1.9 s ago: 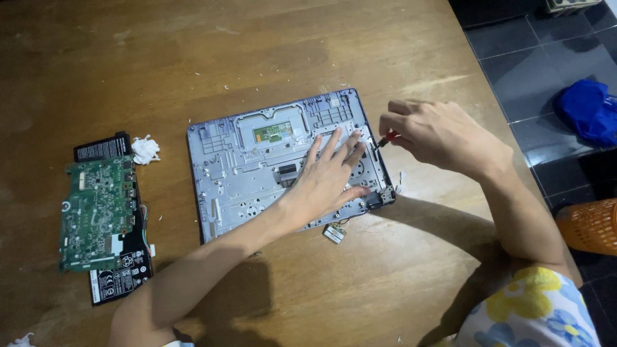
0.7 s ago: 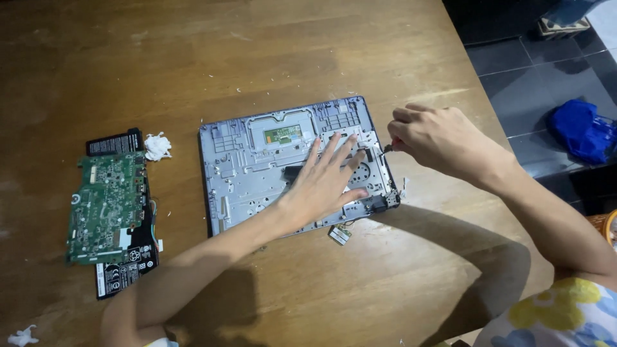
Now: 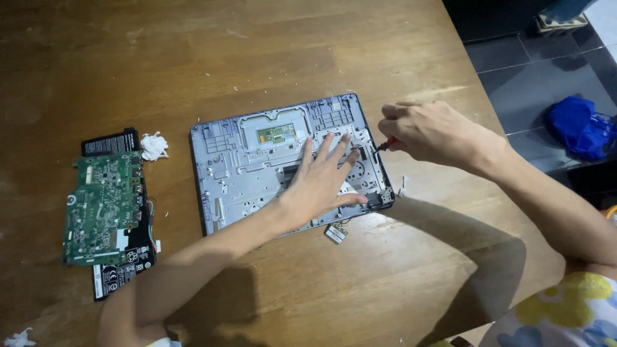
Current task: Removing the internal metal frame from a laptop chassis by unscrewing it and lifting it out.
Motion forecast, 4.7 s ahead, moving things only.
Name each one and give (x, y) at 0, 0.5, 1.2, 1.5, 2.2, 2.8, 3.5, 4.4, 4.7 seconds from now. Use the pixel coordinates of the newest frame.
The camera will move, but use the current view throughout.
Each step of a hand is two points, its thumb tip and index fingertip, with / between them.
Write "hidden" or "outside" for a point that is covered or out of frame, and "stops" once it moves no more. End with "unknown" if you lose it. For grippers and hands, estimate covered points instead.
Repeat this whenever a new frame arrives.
right hand: (390, 147)/(399, 140) (383, 150)/(395, 140) (384, 142)/(400, 132) (377, 152)/(387, 147) (388, 139)/(393, 130) (388, 131)/(393, 126) (388, 141)/(389, 132) (392, 139)/(395, 131) (396, 142)/(400, 133)

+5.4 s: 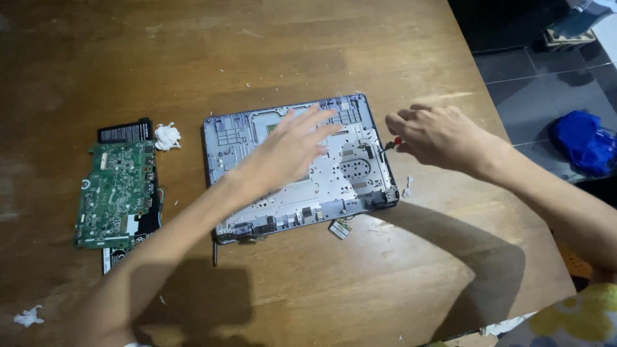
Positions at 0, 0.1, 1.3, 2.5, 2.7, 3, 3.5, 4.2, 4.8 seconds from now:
left hand: (325, 149)/(342, 129) (299, 145)/(315, 130) (200, 168)/(208, 152) (254, 195)/(257, 163) (255, 194)/(257, 163) (260, 194)/(265, 159) (268, 197)/(275, 166) (270, 197)/(275, 168) (228, 184)/(226, 171)
right hand: (400, 144)/(400, 130) (400, 141)/(403, 132) (396, 134)/(417, 131) (392, 141)/(420, 135) (397, 139)/(404, 135) (399, 143)/(402, 133) (395, 139)/(410, 132) (392, 138)/(403, 133) (395, 144)/(400, 130)

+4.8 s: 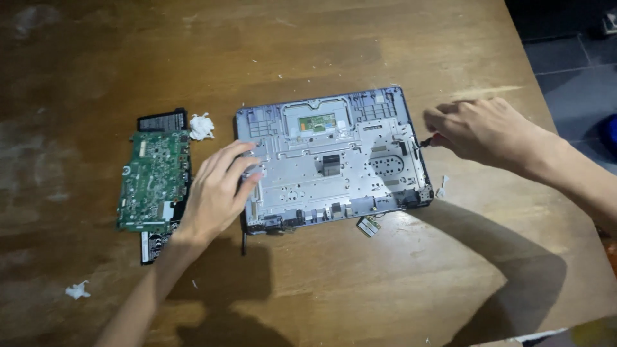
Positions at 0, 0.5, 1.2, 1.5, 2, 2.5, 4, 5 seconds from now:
red-handled screwdriver: (434, 140) (433, 140) (424, 110) (258, 161) (194, 217) (208, 198) (202, 203) (202, 203)
thin black stick tool: (244, 237) (244, 237) (244, 237) (244, 237) (238, 250) (231, 265) (260, 177) (244, 183)
left hand: (260, 176)/(258, 163) (244, 185)/(247, 171) (227, 183)/(236, 178) (221, 171)/(245, 161) (194, 191)/(201, 205) (218, 195)/(203, 205) (267, 229)/(239, 183) (261, 230)/(240, 185)
right hand: (433, 139)/(439, 124) (432, 139)/(449, 135) (415, 116)/(415, 104) (269, 170)/(255, 158) (245, 253)/(235, 247) (249, 282)/(242, 286) (257, 179)/(252, 187) (245, 191)/(246, 195)

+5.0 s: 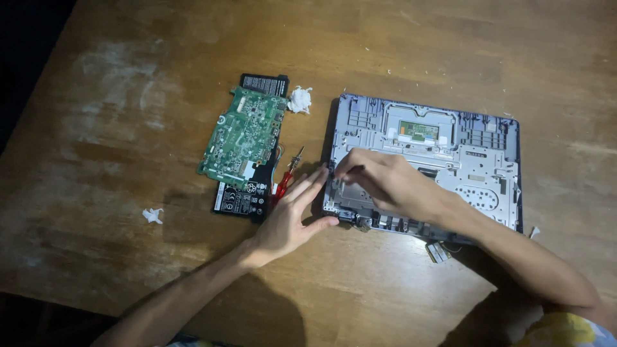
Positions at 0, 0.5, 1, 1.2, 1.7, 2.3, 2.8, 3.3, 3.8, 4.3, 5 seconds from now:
thin black stick tool: (351, 173) (352, 181) (351, 180) (351, 182) (355, 183) (359, 148) (350, 134) (351, 124) (355, 101) (358, 92) (358, 81)
right hand: (347, 181)/(346, 186) (347, 194)/(343, 197) (345, 183)/(340, 186) (346, 191)/(342, 194) (350, 194)/(351, 195) (359, 152)/(357, 153) (347, 137)/(347, 138) (347, 127)/(348, 129) (353, 104)/(355, 108) (355, 100)/(357, 104) (353, 89)/(355, 93)

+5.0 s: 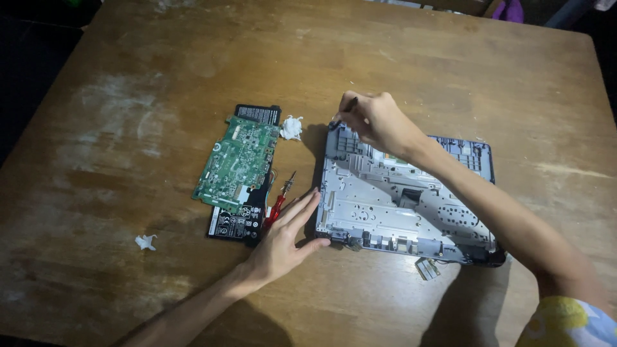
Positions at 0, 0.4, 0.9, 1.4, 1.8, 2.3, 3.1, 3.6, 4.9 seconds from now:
thin black stick tool: (343, 112) (343, 113) (347, 118) (338, 129) (347, 118) (342, 125) (346, 121) (346, 127) (366, 110)
right hand: (339, 119)/(341, 122) (343, 113)/(343, 115) (344, 126)/(349, 131) (333, 137)/(341, 143) (340, 122)/(350, 129) (338, 128)/(352, 134) (342, 124)/(349, 130) (341, 133)/(348, 135) (363, 109)/(365, 114)

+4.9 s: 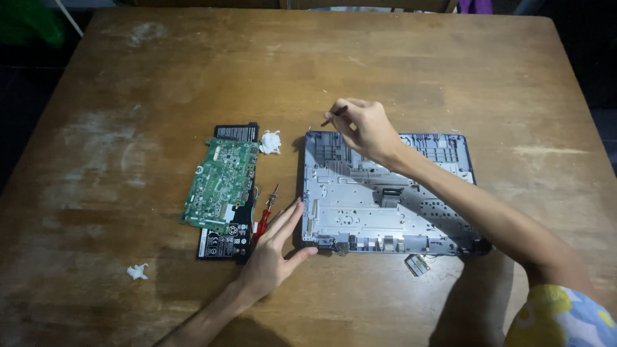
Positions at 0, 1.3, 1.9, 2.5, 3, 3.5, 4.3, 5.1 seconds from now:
thin black stick tool: (334, 117) (339, 122) (343, 128) (343, 122) (344, 121) (350, 124) stops
right hand: (330, 116)/(333, 121) (337, 120)/(339, 125) (337, 129)/(342, 134) (338, 121)/(341, 125) (340, 120)/(343, 122) (346, 126)/(347, 131) (347, 118)/(362, 132) (343, 127)/(352, 139)

